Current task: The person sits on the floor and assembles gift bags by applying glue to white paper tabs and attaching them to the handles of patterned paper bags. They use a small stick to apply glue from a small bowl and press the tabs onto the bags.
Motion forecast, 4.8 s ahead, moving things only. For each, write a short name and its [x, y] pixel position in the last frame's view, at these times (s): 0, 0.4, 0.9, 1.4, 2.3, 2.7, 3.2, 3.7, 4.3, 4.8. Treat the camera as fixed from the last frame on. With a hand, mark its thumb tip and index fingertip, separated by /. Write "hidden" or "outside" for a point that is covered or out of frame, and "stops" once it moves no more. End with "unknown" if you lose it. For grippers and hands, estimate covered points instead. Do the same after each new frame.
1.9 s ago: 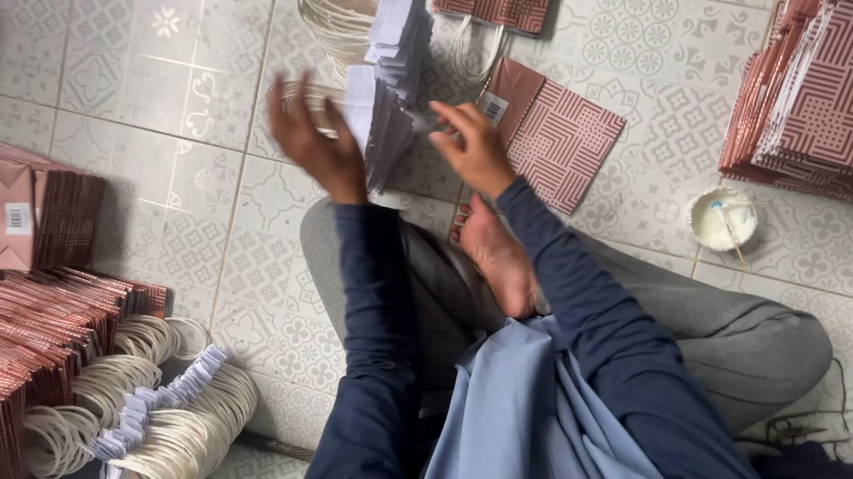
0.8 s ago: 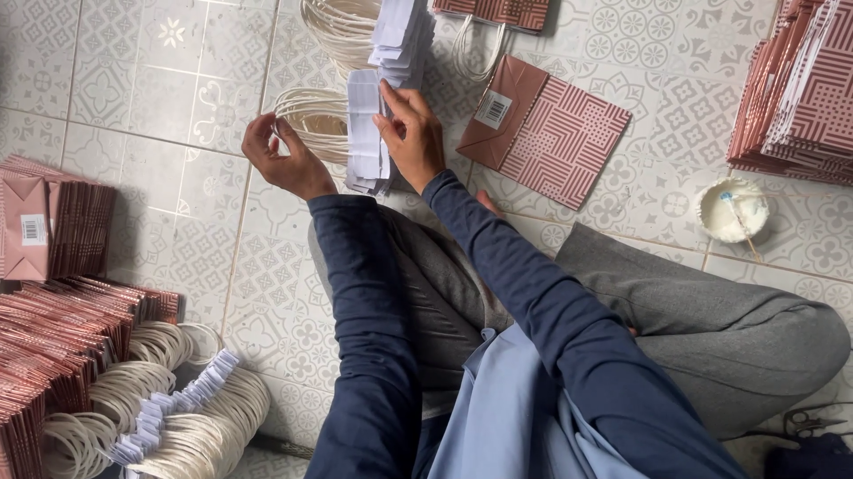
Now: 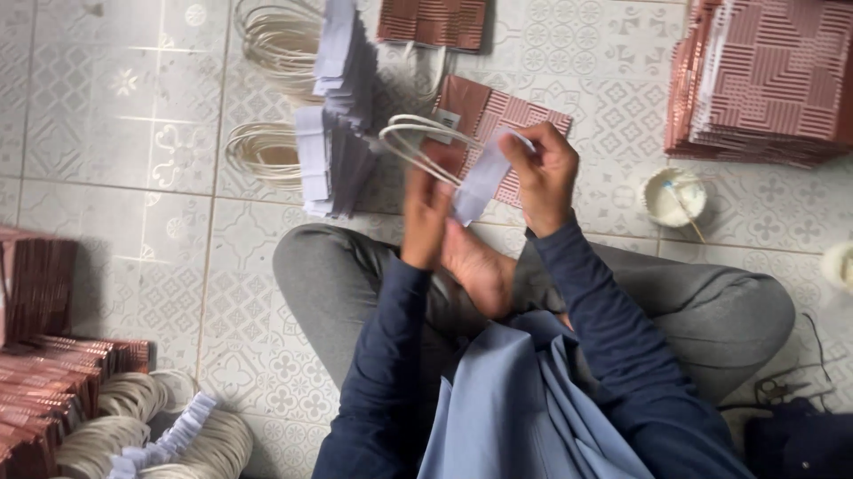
white cord handle with paper tab: [469, 166] [532, 211] [537, 203] [544, 204] [603, 197] [600, 198] [586, 187] [565, 194] [581, 201] [569, 196]
white cord handle with paper tab: [473, 170] [535, 215] [540, 208] [548, 202] [599, 171] stops
blue-tipped glue stick: [685, 212] [685, 212] [685, 212] [685, 212] [679, 206] [684, 199] [682, 203] [688, 194] [589, 198] [626, 207]
left hand: [447, 179]/[438, 153] [529, 222]/[531, 233] [529, 221]/[529, 234] [524, 220]/[501, 189] [569, 213]/[584, 194] [584, 217]/[587, 209] [565, 199]/[561, 202] [540, 195]/[545, 208] [581, 210]/[583, 221] [551, 201]/[557, 204]
right hand: [506, 136]/[515, 136] [578, 199]/[575, 207] [576, 189]/[577, 200] [577, 193]/[575, 191] [694, 221]/[715, 196] [705, 217]/[705, 202] [698, 203]/[700, 198] [706, 198]/[709, 191] [608, 200]/[608, 195] [654, 202]/[650, 204]

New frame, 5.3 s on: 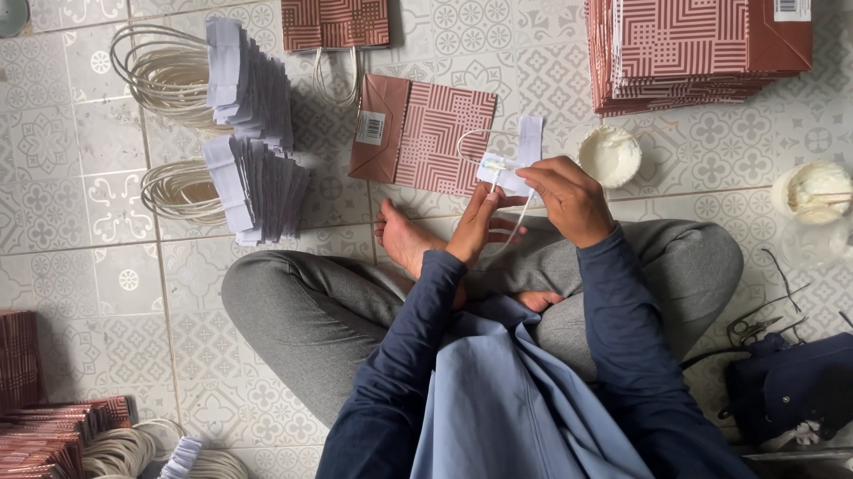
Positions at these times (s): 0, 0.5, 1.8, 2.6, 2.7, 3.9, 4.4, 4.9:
white cord handle with paper tab: [507, 184] [506, 180] [493, 173] [487, 170] [498, 174] [481, 167] stops
blue-tipped glue stick: [516, 169] [536, 173] [545, 163] [547, 164] [526, 161] [534, 160] [523, 172] [615, 155]
left hand: [494, 192]/[502, 198] [483, 188]/[491, 195] [471, 182]/[479, 179] [468, 180]/[476, 180] [473, 182]/[482, 182] [462, 179]/[470, 176] [466, 180]/[472, 178] [466, 177]/[476, 181]
right hand: [525, 177]/[519, 172] [554, 179]/[551, 174] [572, 174]/[573, 167] [572, 173]/[583, 165] [552, 170]/[556, 164] [568, 167]/[558, 166] [557, 176]/[548, 175] [642, 166]/[652, 158]

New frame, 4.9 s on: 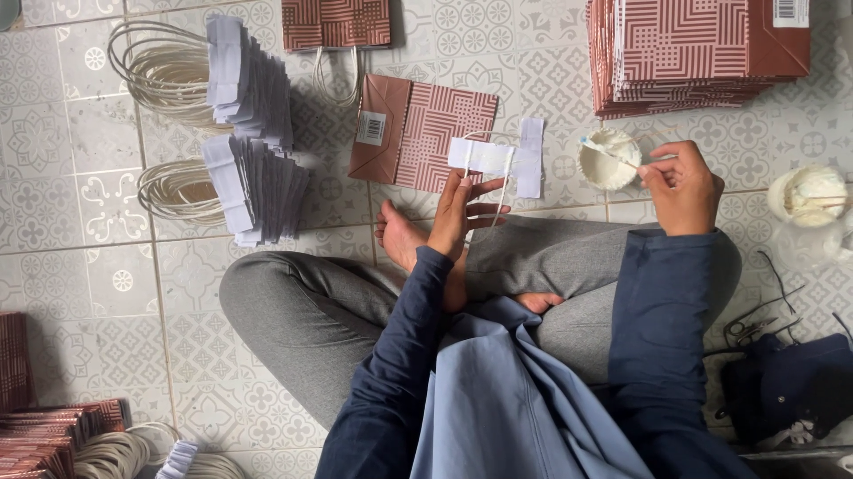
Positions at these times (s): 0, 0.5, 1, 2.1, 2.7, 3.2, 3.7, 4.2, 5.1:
white cord handle with paper tab: [488, 168] [504, 176] [500, 191] [547, 118] [497, 178] [495, 156] [490, 163] stops
left hand: [469, 177]/[479, 181] [481, 182]/[492, 187] [487, 186]/[500, 175] [463, 183]/[450, 158] [445, 183]/[448, 169] [446, 186]/[447, 166] [451, 187]/[448, 165] [461, 190]/[453, 171] [461, 190]/[453, 171]
right hand: [642, 168]/[653, 160] [651, 168]/[661, 161] [504, 210]/[504, 199] [548, 135]/[548, 140] [522, 172]/[518, 162] [511, 141]/[506, 136] [502, 147]/[498, 143] stops

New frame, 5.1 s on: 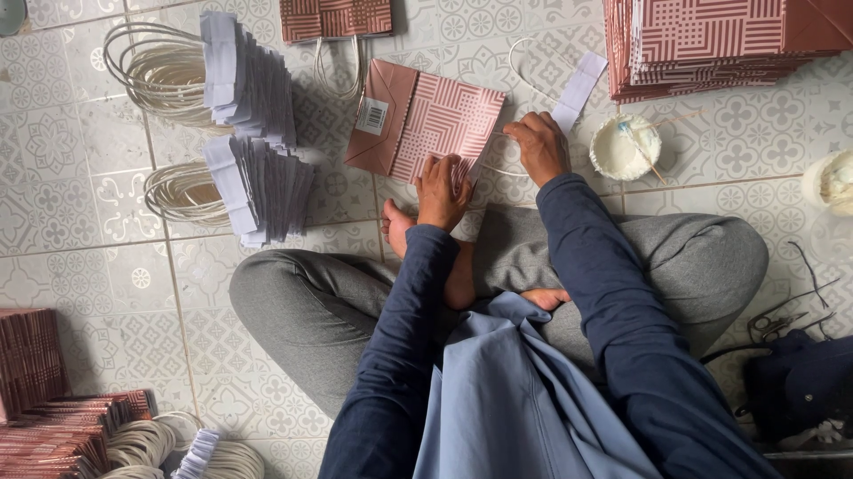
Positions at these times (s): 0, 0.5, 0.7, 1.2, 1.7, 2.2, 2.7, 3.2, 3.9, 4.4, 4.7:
white cord handle with paper tab: [498, 153] [499, 154] [500, 154] [505, 154] [509, 152] [510, 164] [510, 164] [510, 164] [534, 141] [515, 153] [512, 152]
left hand: [468, 181]/[459, 161] [470, 183]/[460, 159] [474, 184]/[466, 156] [478, 146]/[489, 118] [498, 147]/[493, 110] [498, 145]/[493, 109] [498, 145]/[493, 109] [509, 147]/[497, 108] [372, 179]/[362, 186] [447, 175]/[457, 183] [451, 175]/[463, 170]
right hand: [513, 132]/[506, 133] [512, 134]/[506, 134] [512, 134]/[508, 136] [515, 134]/[510, 136] [512, 136]/[512, 124] [489, 120]/[495, 108] [503, 101]/[503, 89] [504, 98]/[513, 92] [488, 184]/[472, 186] [530, 106]/[524, 92] [537, 96]/[535, 91]

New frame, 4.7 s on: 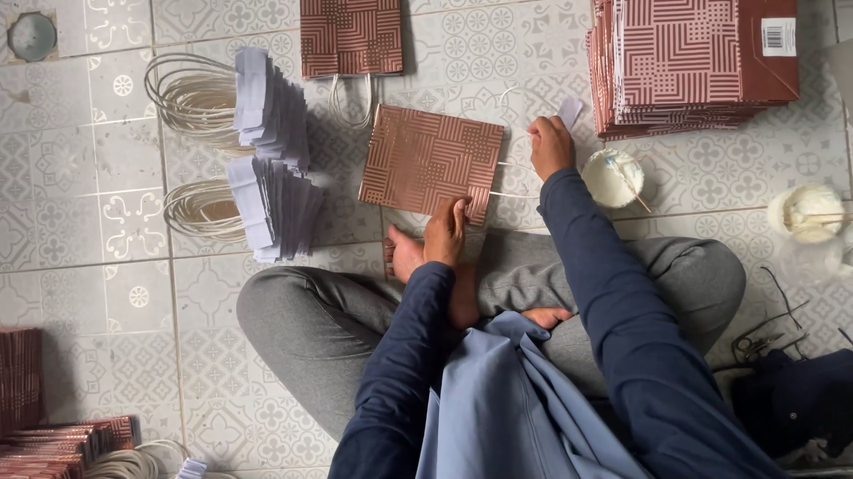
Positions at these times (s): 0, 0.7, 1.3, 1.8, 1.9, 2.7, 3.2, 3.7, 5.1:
white cord handle with paper tab: [558, 117] [500, 203] [504, 208] [508, 227] [507, 222] [490, 200] [487, 196] stops
blue-tipped glue stick: [630, 186] [630, 186] [630, 186] [630, 186] [630, 185] [628, 173] [622, 179] [550, 195] [547, 182]
left hand: [459, 202]/[469, 198] [478, 211]/[478, 208] [487, 219]/[483, 212] [501, 232]/[506, 218] [497, 229]/[502, 218] [479, 206]/[492, 200] stops
right hand: [533, 136]/[532, 132] [508, 215]/[508, 188] [516, 223]/[518, 218] [527, 217]/[527, 202] [567, 190]/[571, 168] [654, 180]/[654, 173] [648, 188]/[645, 184] [582, 200]/[583, 194] [568, 194]/[564, 186]

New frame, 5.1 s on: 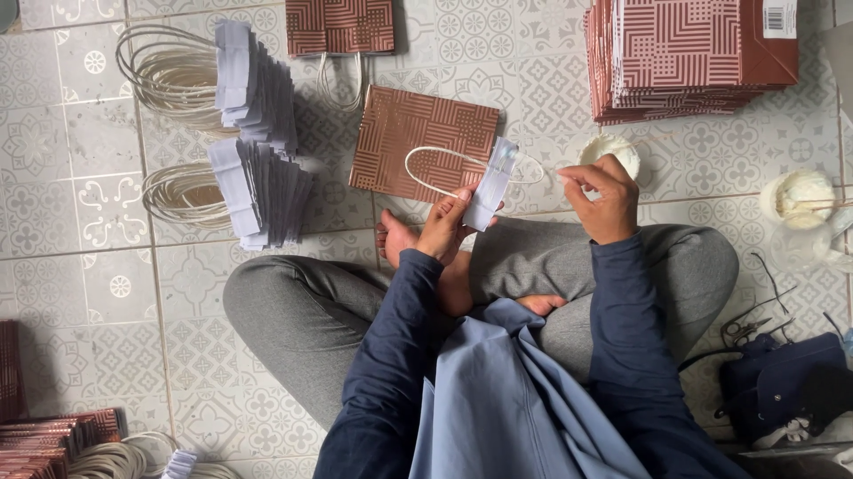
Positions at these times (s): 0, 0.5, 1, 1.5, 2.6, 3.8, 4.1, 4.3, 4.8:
white cord handle with paper tab: [480, 180] [479, 181] [477, 179] [473, 177] [475, 177] [459, 169] [450, 168] [454, 169] [457, 168]
blue-tipped glue stick: [544, 166] [532, 177] [526, 193] [521, 201] [521, 196] [491, 197] [483, 211] [488, 207] [633, 136]
left hand: [470, 190]/[485, 183] [471, 190]/[486, 182] [468, 189]/[483, 181] [462, 190]/[474, 181] [464, 191]/[476, 181] [449, 183]/[461, 171] [442, 179]/[452, 163] [446, 180]/[457, 163] [447, 183]/[460, 166]
right hand: [566, 178]/[562, 170] [557, 186]/[553, 179] [548, 204]/[548, 197] [543, 204]/[541, 195] [551, 190]/[547, 186] [517, 203]/[514, 196] [511, 216]/[506, 210] [515, 208]/[510, 202] [612, 179]/[642, 169]

